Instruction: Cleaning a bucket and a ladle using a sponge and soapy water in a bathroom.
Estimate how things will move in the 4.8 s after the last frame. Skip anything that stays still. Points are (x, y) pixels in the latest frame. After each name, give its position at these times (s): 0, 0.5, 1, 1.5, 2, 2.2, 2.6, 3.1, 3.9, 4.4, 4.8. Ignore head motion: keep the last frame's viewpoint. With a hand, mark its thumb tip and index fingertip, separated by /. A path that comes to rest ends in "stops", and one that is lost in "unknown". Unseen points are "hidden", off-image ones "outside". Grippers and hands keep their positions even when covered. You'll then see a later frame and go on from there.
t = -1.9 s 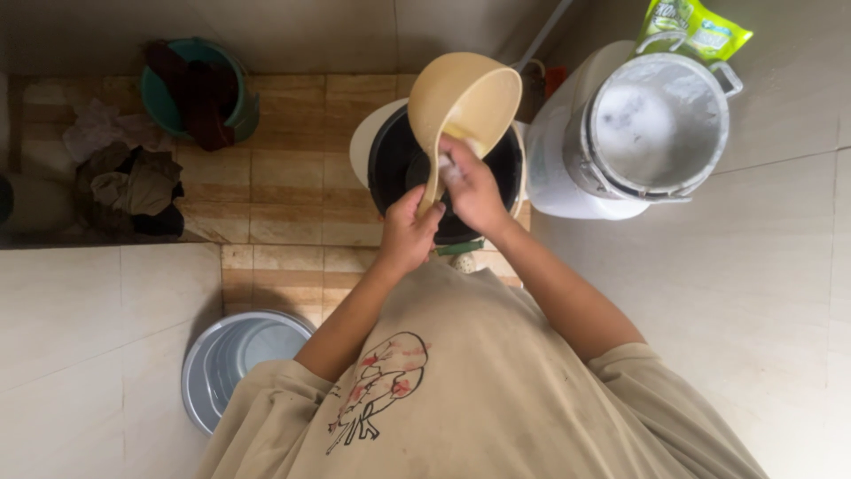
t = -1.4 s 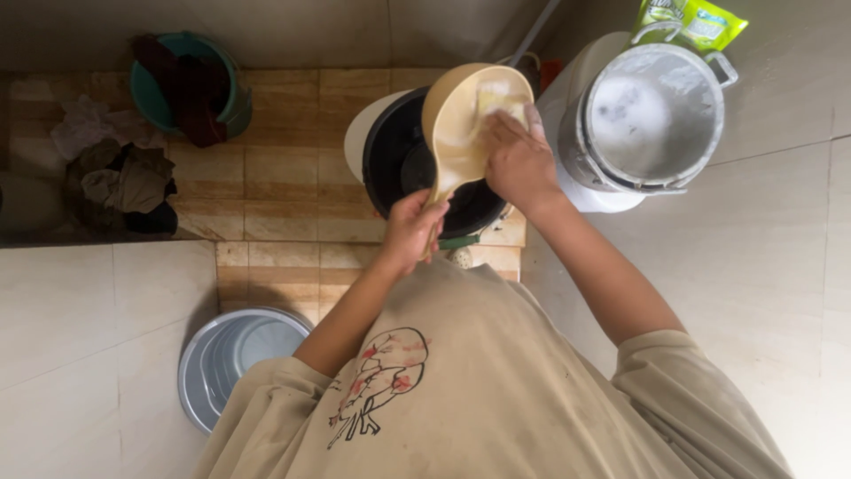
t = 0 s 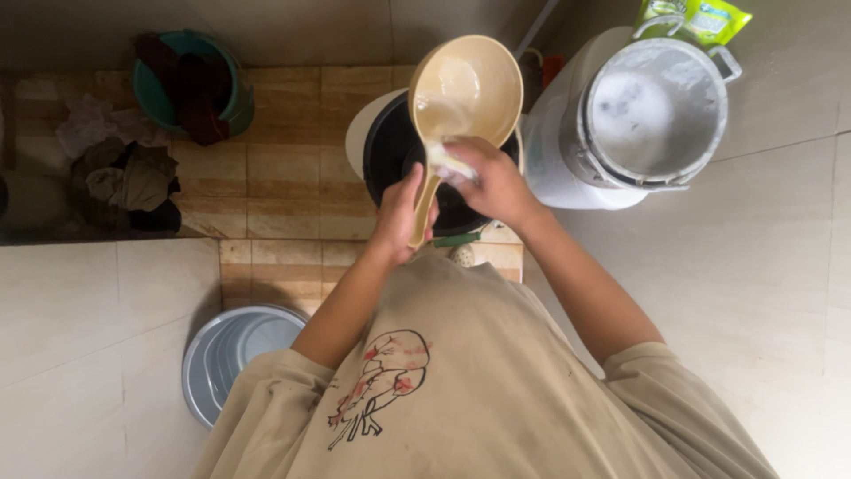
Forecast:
beige plastic ladle: (463, 104) (462, 81) (452, 78) (476, 101) (476, 108) (462, 95) (481, 95) (476, 60) (476, 99) (482, 80) (449, 80)
yellow sponge: (452, 160) (441, 169) (467, 154) (465, 122) (533, 81) (490, 111) (452, 72) (488, 142) (538, 33) (482, 159) (547, 119)
left hand: (419, 166)/(439, 187) (430, 132)/(447, 142) (445, 143)/(457, 149) (449, 204)/(447, 179) (441, 204)/(445, 181) (443, 202)/(445, 176) (431, 198)/(432, 171) (423, 165)/(426, 142) (434, 218)/(444, 185) (433, 223)/(441, 204) (428, 208)/(430, 190)
right hand: (450, 176)/(446, 148) (452, 197)/(424, 183) (472, 159)/(463, 134) (453, 155)/(458, 124) (529, 99)/(538, 60) (492, 154)/(479, 112) (448, 123)/(436, 88) (482, 143)/(487, 106) (534, 64)/(521, 22) (499, 118)/(471, 106) (560, 114)/(555, 117)

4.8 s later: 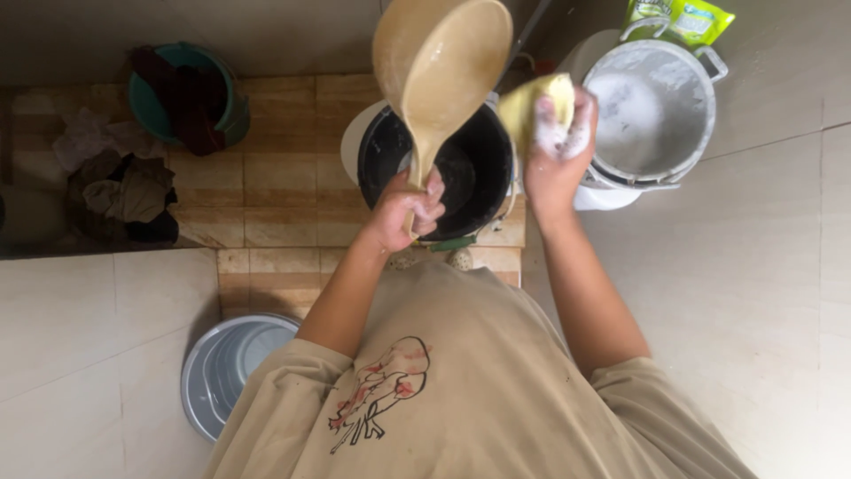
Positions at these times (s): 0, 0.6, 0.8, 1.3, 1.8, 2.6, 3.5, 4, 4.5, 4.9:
beige plastic ladle: (439, 72) (463, 84) (389, 78) (337, 104) (333, 113) (347, 97) (366, 94) (387, 95) stops
yellow sponge: (540, 106) (461, 150) (468, 156) (452, 183) (376, 191) (389, 121) (385, 161) (466, 138) (478, 236) (407, 181)
black bucket: (436, 169) (436, 169) (436, 169) (427, 126) (417, 114) (414, 96) (425, 96) (424, 101) (421, 92) (430, 95)
left hand: (425, 203)/(426, 185) (436, 197)/(439, 181) (404, 161)/(401, 154) (363, 164)/(354, 165) (362, 159)/(355, 166) (362, 151)/(359, 156) (372, 150)/(366, 151) (375, 156)/(370, 146) (375, 150)/(371, 140) (378, 152)/(373, 139)
right hand: (553, 100)/(548, 103) (462, 147)/(462, 122) (469, 166)/(464, 144) (463, 198)/(449, 179) (378, 200)/(374, 192) (387, 115)/(386, 111) (390, 156)/(388, 145) (470, 147)/(472, 133) (483, 217)/(487, 220) (404, 170)/(407, 155)

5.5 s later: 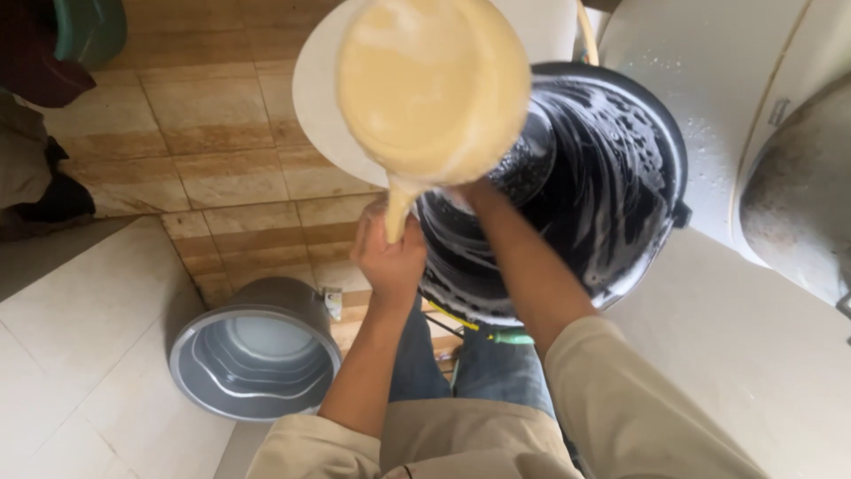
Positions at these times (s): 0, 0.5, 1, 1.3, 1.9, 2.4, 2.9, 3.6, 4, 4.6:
beige plastic ladle: (429, 93) (425, 99) (431, 102) (429, 97) (431, 100) (418, 96) (429, 105) (443, 104) (435, 107) (368, 99)
yellow sponge: hidden hidden hidden hidden (610, 219) (471, 284) (590, 113) (558, 135) (532, 179) (485, 262)
black bucket: (543, 194) (538, 195) (543, 198) (547, 196) (540, 203) (542, 191) (551, 200) (557, 196) (559, 201) (526, 196)
left hand: (408, 213)/(402, 199) (405, 214)/(399, 199) (410, 219)/(404, 203) (409, 217)/(404, 206) (407, 221)/(403, 207) (411, 221)/(405, 210) (414, 225)/(406, 209) (418, 226)/(417, 213) (419, 228)/(415, 212) (404, 232)/(391, 219)
right hand: (456, 179)/(456, 166) (460, 176)/(461, 149) (468, 160)/(481, 129) (435, 171)/(431, 155) (587, 268)/(590, 268) (477, 298)/(477, 275) (619, 103)/(628, 115) (552, 128)/(563, 141) (449, 184)/(448, 156) (516, 308)/(513, 289)

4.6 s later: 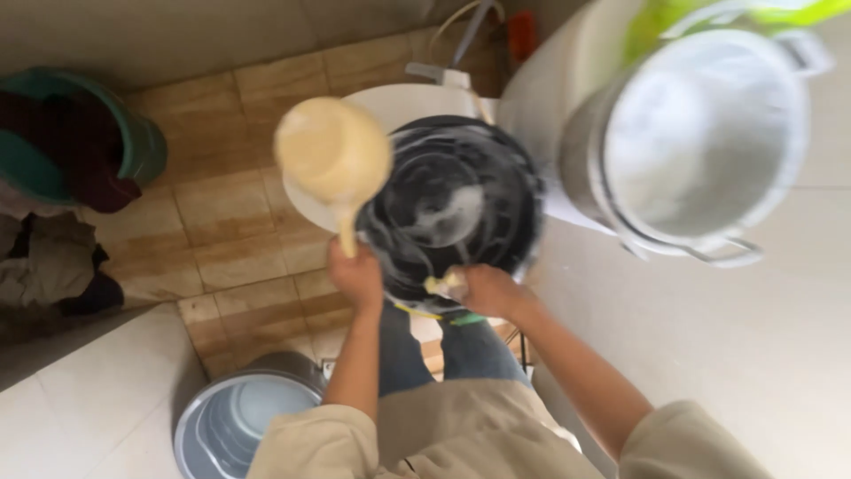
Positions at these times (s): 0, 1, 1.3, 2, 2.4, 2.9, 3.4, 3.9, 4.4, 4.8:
beige plastic ladle: (334, 157) (418, 258) (417, 242) (399, 201) stops
yellow sponge: (444, 285) (686, 127) stops
black bucket: (449, 213) (414, 229) (414, 229) (389, 218) (393, 219) (397, 212) (400, 190) (416, 205) (428, 237) (428, 237)
cream bidet sprayer: hidden hidden hidden hidden hidden (487, 270) (534, 305) (522, 287) (519, 299) (503, 307)
left hand: (364, 242)/(354, 233) (400, 292)/(390, 276) (404, 289)/(393, 267) (370, 304)/(361, 294) (376, 301)/(365, 292) (372, 294)/(363, 288) (370, 272)/(360, 254) (393, 287)/(383, 266) (514, 344)/(517, 313) (489, 326)/(490, 311)
right hand: (454, 296)/(453, 285) (539, 314)/(538, 285) (546, 289)/(547, 270) (485, 212)/(489, 201) (478, 207)/(493, 194) (491, 235)/(495, 238) (531, 283)/(542, 253) (541, 255)/(549, 244) (546, 250)/(534, 237) (523, 324)/(512, 279)

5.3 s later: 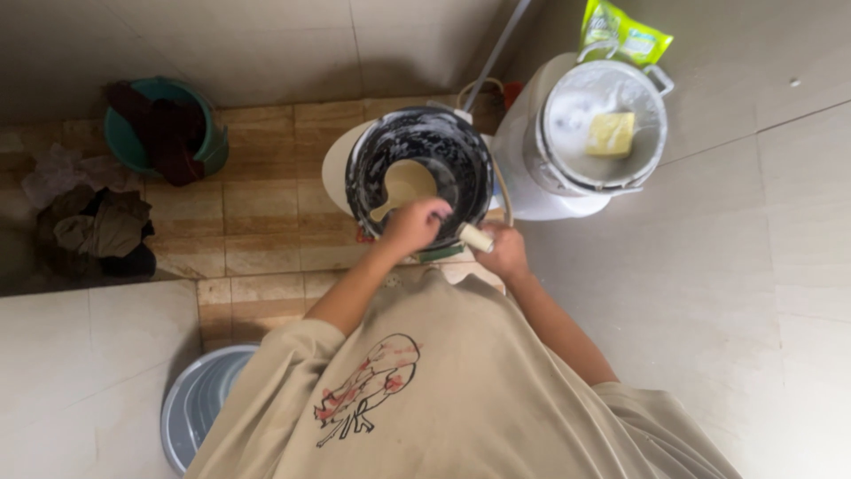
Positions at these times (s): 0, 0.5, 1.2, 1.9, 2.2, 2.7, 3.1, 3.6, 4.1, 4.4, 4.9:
cream bidet sprayer: (476, 238) (486, 249) (491, 242) (520, 211) (518, 210) (516, 205) (508, 196) (492, 236) (491, 256) (486, 258) (495, 250)
left hand: (440, 224)/(452, 215) (408, 175)/(419, 189) (374, 227)/(370, 208) (372, 233)/(371, 211) (374, 234)/(376, 217) (378, 232)/(382, 219) (371, 242)/(380, 226) (390, 243)/(385, 230) (414, 217)/(408, 211) (411, 210)/(412, 209) (363, 229)/(366, 224)
right hand: (470, 243)/(474, 231) (477, 250)/(483, 248) (485, 246)/(489, 244) (516, 217)/(520, 211) (514, 215)/(517, 209) (512, 211)/(515, 208) (507, 204)/(512, 201) (491, 240)/(493, 234) (487, 262)/(489, 251) (483, 264)/(486, 258) (489, 256)/(493, 253)

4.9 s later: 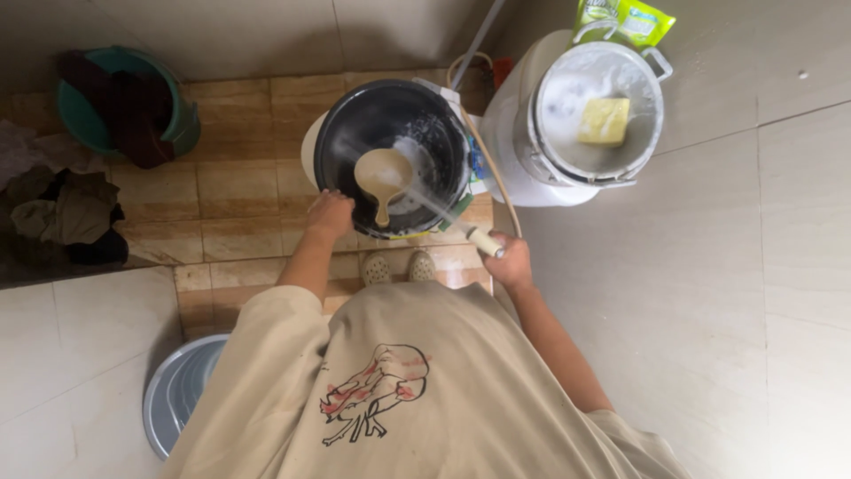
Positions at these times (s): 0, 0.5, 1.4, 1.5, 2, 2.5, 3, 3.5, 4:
black bucket: (392, 158) (396, 165) (404, 177) (406, 174) (401, 164) (404, 168) (408, 179) (404, 162) (408, 164)
cream bidet sprayer: (485, 242) (497, 227) (500, 230) (498, 231) (505, 230) (505, 228) (505, 228) (495, 220) (496, 204)
left hand: (348, 219)/(350, 213) (387, 253)/(372, 241) (366, 245)/(362, 236) (379, 253)/(371, 243) (406, 248)/(401, 226) (365, 236)/(361, 223) (395, 263)/(384, 244) (415, 244)/(402, 234) (386, 227)/(384, 221)
right hand: (480, 248)/(483, 245) (491, 231)/(495, 226) (492, 231)/(495, 230) (491, 232)/(493, 228) (499, 232)/(502, 223) (500, 232)/(502, 221) (501, 232)/(503, 222) (493, 228)/(499, 219) (496, 213)/(503, 207)

